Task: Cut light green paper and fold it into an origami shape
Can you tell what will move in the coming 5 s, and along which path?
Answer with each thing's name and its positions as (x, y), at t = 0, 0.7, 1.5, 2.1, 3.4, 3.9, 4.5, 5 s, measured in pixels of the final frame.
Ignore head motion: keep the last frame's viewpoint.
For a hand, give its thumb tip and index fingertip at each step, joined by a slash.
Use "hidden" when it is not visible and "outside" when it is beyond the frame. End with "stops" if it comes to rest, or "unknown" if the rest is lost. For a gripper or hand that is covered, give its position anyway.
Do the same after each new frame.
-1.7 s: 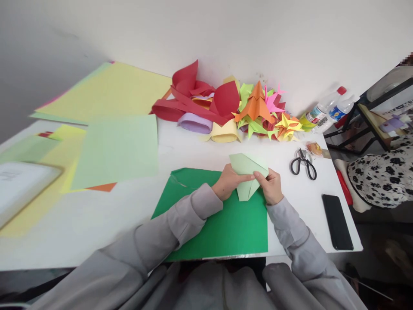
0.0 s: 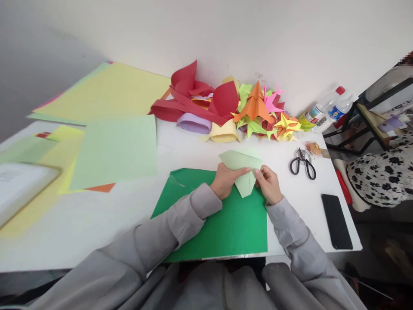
left hand: (252, 169)/(246, 159) (255, 173)/(250, 163) (254, 173)/(249, 163) (254, 172)/(249, 164) (254, 173)/(249, 163) (254, 171)/(249, 165) stops

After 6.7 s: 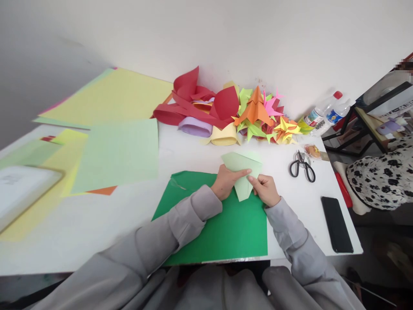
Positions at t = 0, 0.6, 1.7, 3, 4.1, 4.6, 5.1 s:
folded light green paper: (243, 172) (242, 171) (237, 167) (236, 164) (243, 172) (245, 173) (251, 182)
left hand: (252, 172)/(247, 164) (252, 171)/(246, 162) (246, 164)/(240, 154) (249, 166)/(243, 156) (252, 172)/(248, 164) (253, 172)/(250, 163) (238, 151)/(254, 165)
right hand: (249, 177)/(255, 192) (244, 183)/(251, 190) (243, 185)/(253, 194) (248, 177)/(255, 188) (253, 174)/(257, 185) (257, 171)/(259, 181) (261, 171)/(260, 172)

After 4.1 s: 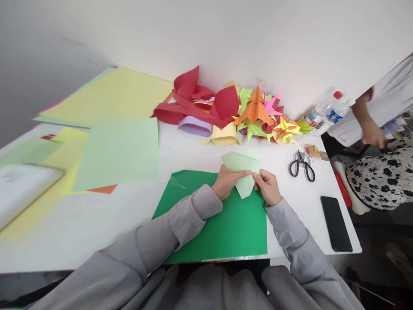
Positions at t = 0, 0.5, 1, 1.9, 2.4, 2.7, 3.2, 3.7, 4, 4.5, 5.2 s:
folded light green paper: (243, 171) (245, 172) (251, 181) (253, 190) (253, 192) (253, 190) (253, 195) stops
left hand: (252, 172)/(248, 163) (253, 171)/(250, 162) (238, 151)/(254, 165) (254, 178)/(258, 175) (255, 174)/(256, 170) (254, 168)/(261, 181) (258, 179)/(257, 189) (261, 184)/(256, 193) (256, 174)/(259, 186) (259, 178)/(258, 189) (258, 177)/(256, 190)
right hand: (253, 174)/(257, 185) (256, 171)/(259, 181) (261, 170)/(260, 171) (256, 174)/(256, 179) stops

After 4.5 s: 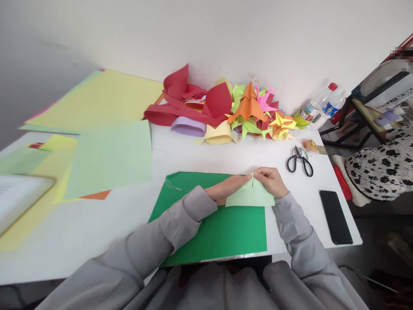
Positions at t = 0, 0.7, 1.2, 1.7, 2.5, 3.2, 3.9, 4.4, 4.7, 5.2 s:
folded light green paper: (250, 193) (250, 192) (251, 191) (251, 187) (256, 185) (252, 184) (252, 188) stops
left hand: (255, 175)/(255, 187) (254, 174)/(253, 187) (254, 174)/(249, 189) (258, 182)/(252, 189) (253, 182)/(254, 179) (237, 177)/(245, 168) (254, 176)/(247, 188) (252, 177)/(239, 185) (253, 179)/(234, 183) (254, 180)/(237, 185)
right hand: (253, 174)/(252, 178) (252, 173)/(252, 178) (252, 172)/(252, 178) (254, 170)/(254, 175) (256, 168)/(258, 172) (255, 167)/(254, 171) (254, 172)/(255, 175) (253, 172)/(254, 175) stops

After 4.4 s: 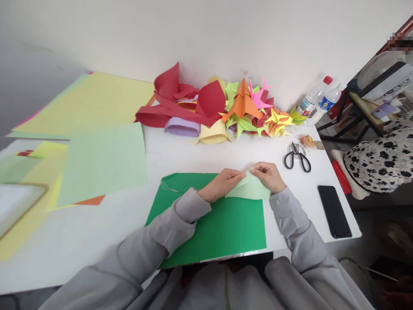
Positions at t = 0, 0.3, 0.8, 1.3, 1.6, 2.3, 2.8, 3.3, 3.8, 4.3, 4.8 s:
folded light green paper: (250, 187) (249, 188) (248, 189) (246, 192) (246, 194) (246, 195) (247, 197) (247, 198) (250, 191) (252, 187) (252, 186)
left hand: (248, 175)/(236, 184) (249, 177)/(231, 182) (250, 178)/(233, 184) (251, 181)/(230, 184) (251, 183)/(233, 187) (253, 184)/(235, 189) (252, 184)/(240, 191) (250, 185)/(236, 192) (250, 179)/(234, 187) (248, 176)/(234, 185) (246, 174)/(225, 178)
right hand: (249, 170)/(250, 173) (249, 171)/(250, 173) (248, 173)/(248, 176) (245, 175)/(246, 178) (245, 175)/(247, 180) (243, 178)/(249, 182) (244, 178)/(252, 183) (244, 179)/(252, 184) (247, 172)/(255, 178) (253, 168)/(260, 174) (256, 165)/(263, 172)

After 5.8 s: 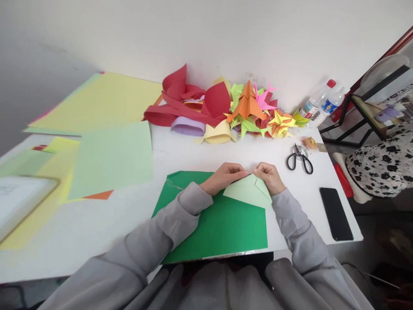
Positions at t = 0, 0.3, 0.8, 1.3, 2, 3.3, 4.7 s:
left hand: (250, 173)/(246, 179) (252, 178)/(246, 184) (251, 180)/(246, 180) (251, 182)/(235, 184) (252, 183)/(235, 183) (249, 175)/(249, 176) (251, 181)/(248, 184)
right hand: (253, 170)/(260, 176) (251, 171)/(254, 177) (249, 176)/(259, 180) (246, 178)/(253, 181) (245, 178)/(251, 181) (250, 172)/(256, 177) (248, 174)/(255, 184)

